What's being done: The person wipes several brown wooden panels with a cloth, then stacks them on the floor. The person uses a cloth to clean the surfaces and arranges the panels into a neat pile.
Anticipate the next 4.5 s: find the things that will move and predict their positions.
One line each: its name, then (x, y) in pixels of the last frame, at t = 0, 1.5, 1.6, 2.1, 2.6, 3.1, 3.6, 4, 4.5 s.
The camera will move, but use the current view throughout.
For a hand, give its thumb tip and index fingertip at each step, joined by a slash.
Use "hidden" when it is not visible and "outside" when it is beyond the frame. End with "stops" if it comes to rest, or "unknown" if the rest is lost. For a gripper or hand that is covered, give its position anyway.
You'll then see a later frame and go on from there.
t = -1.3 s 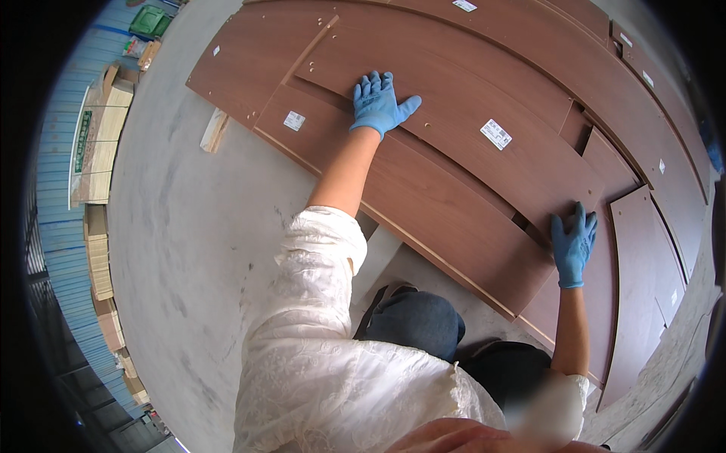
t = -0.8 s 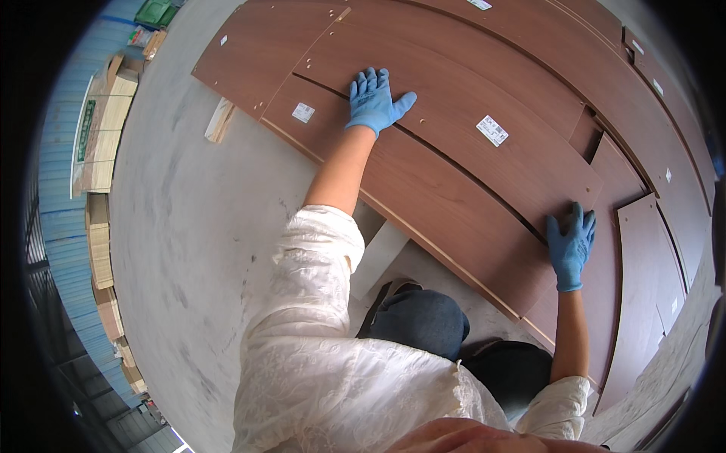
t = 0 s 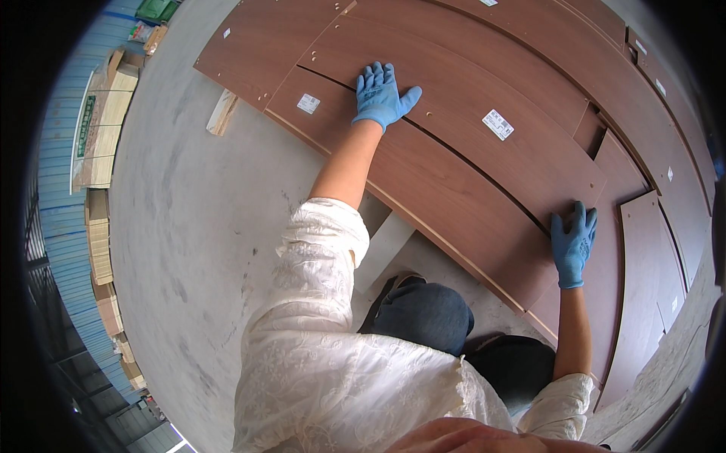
brown wooden panel with white label: (466, 105) (511, 112) (524, 119) (560, 136) (573, 128) (612, 101) stops
brown wooden panel with corner holes: (642, 292) (642, 292) (642, 292) (642, 292) (642, 292) (693, 297) (711, 305) (710, 282) (696, 236)
right hand: (558, 218)/(579, 202) (571, 215)/(589, 203) (574, 214)/(592, 203) (590, 218)/(604, 210) (655, 324)/(662, 333) (640, 399)/(630, 411) (641, 399)/(631, 397) (670, 379)/(657, 382) (691, 328)/(677, 335)

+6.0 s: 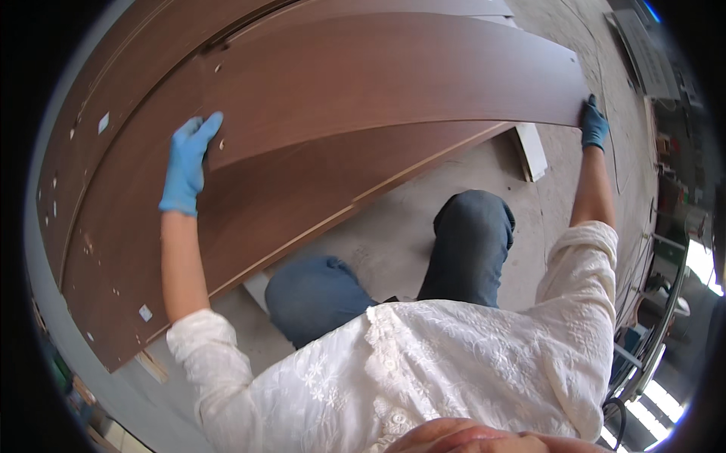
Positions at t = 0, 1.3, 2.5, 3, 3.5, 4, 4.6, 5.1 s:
brown wooden panel with corner holes: (408, 74) (445, 102) (403, 40) (395, 38) (386, 23) (368, 31) (342, 35) (383, 28)
left hand: (219, 112)/(213, 133) (295, 228)/(275, 200) (263, 156)/(245, 116) (255, 153)/(238, 115) (245, 144)/(228, 108) (240, 148)/(217, 117) (233, 160)/(208, 131) (287, 147)/(243, 125)
right hand: (587, 92)/(587, 113) (612, 105)/(608, 116) (573, 39)/(577, 46) (568, 29)/(572, 37) (567, 21)/(572, 28) (554, 16)/(552, 28) (525, 2)/(528, 14) (557, 22)/(563, 25)

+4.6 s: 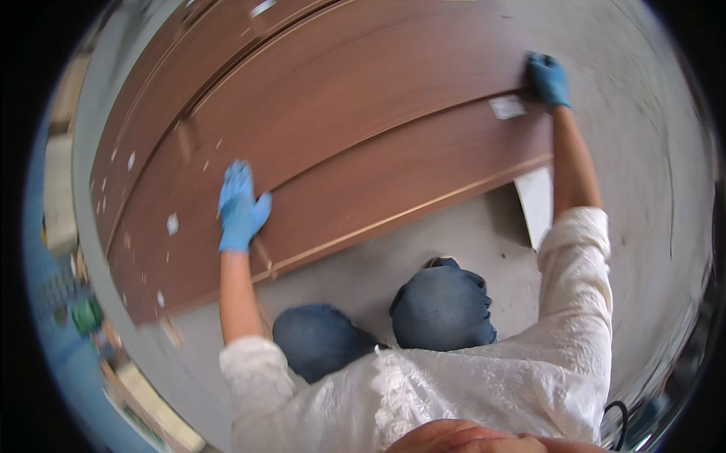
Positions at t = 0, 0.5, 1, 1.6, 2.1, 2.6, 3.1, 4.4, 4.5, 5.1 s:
brown wooden panel with corner holes: (369, 87) (394, 91) (394, 92) (368, 80) (362, 76) (363, 74) (419, 67) (425, 47) (440, 42) (472, 38)
left hand: (264, 194)/(244, 163) (314, 188)/(276, 163) (311, 184)/(274, 160) (294, 175)/(261, 152) (281, 183)/(252, 170) (284, 157)/(261, 149) (350, 147)/(317, 129) (293, 124)/(264, 100) (332, 94)/(307, 62) unknown
right hand: (530, 53)/(535, 65) (560, 70)/(568, 71) (566, 75)/(575, 77) (541, 49)/(545, 56) (510, 30)/(522, 27) (529, 44)/(533, 45) (566, 84)/(588, 75) (550, 73)/(547, 64) (553, 70)/(547, 63) (535, 20)/(521, 17)

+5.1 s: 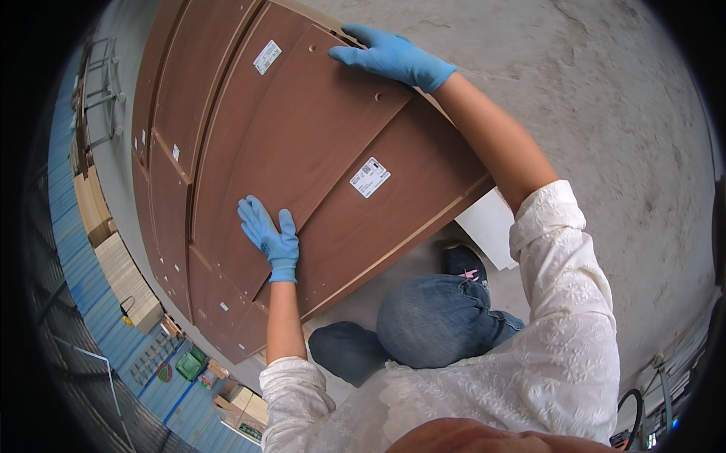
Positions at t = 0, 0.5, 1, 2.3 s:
brown wooden panel with corner holes: (295, 153) (290, 153) (281, 156) (282, 185)
right hand: (332, 59)/(343, 33) (332, 54)/(331, 31) (376, 81)/(379, 64) (311, 167)/(299, 138)

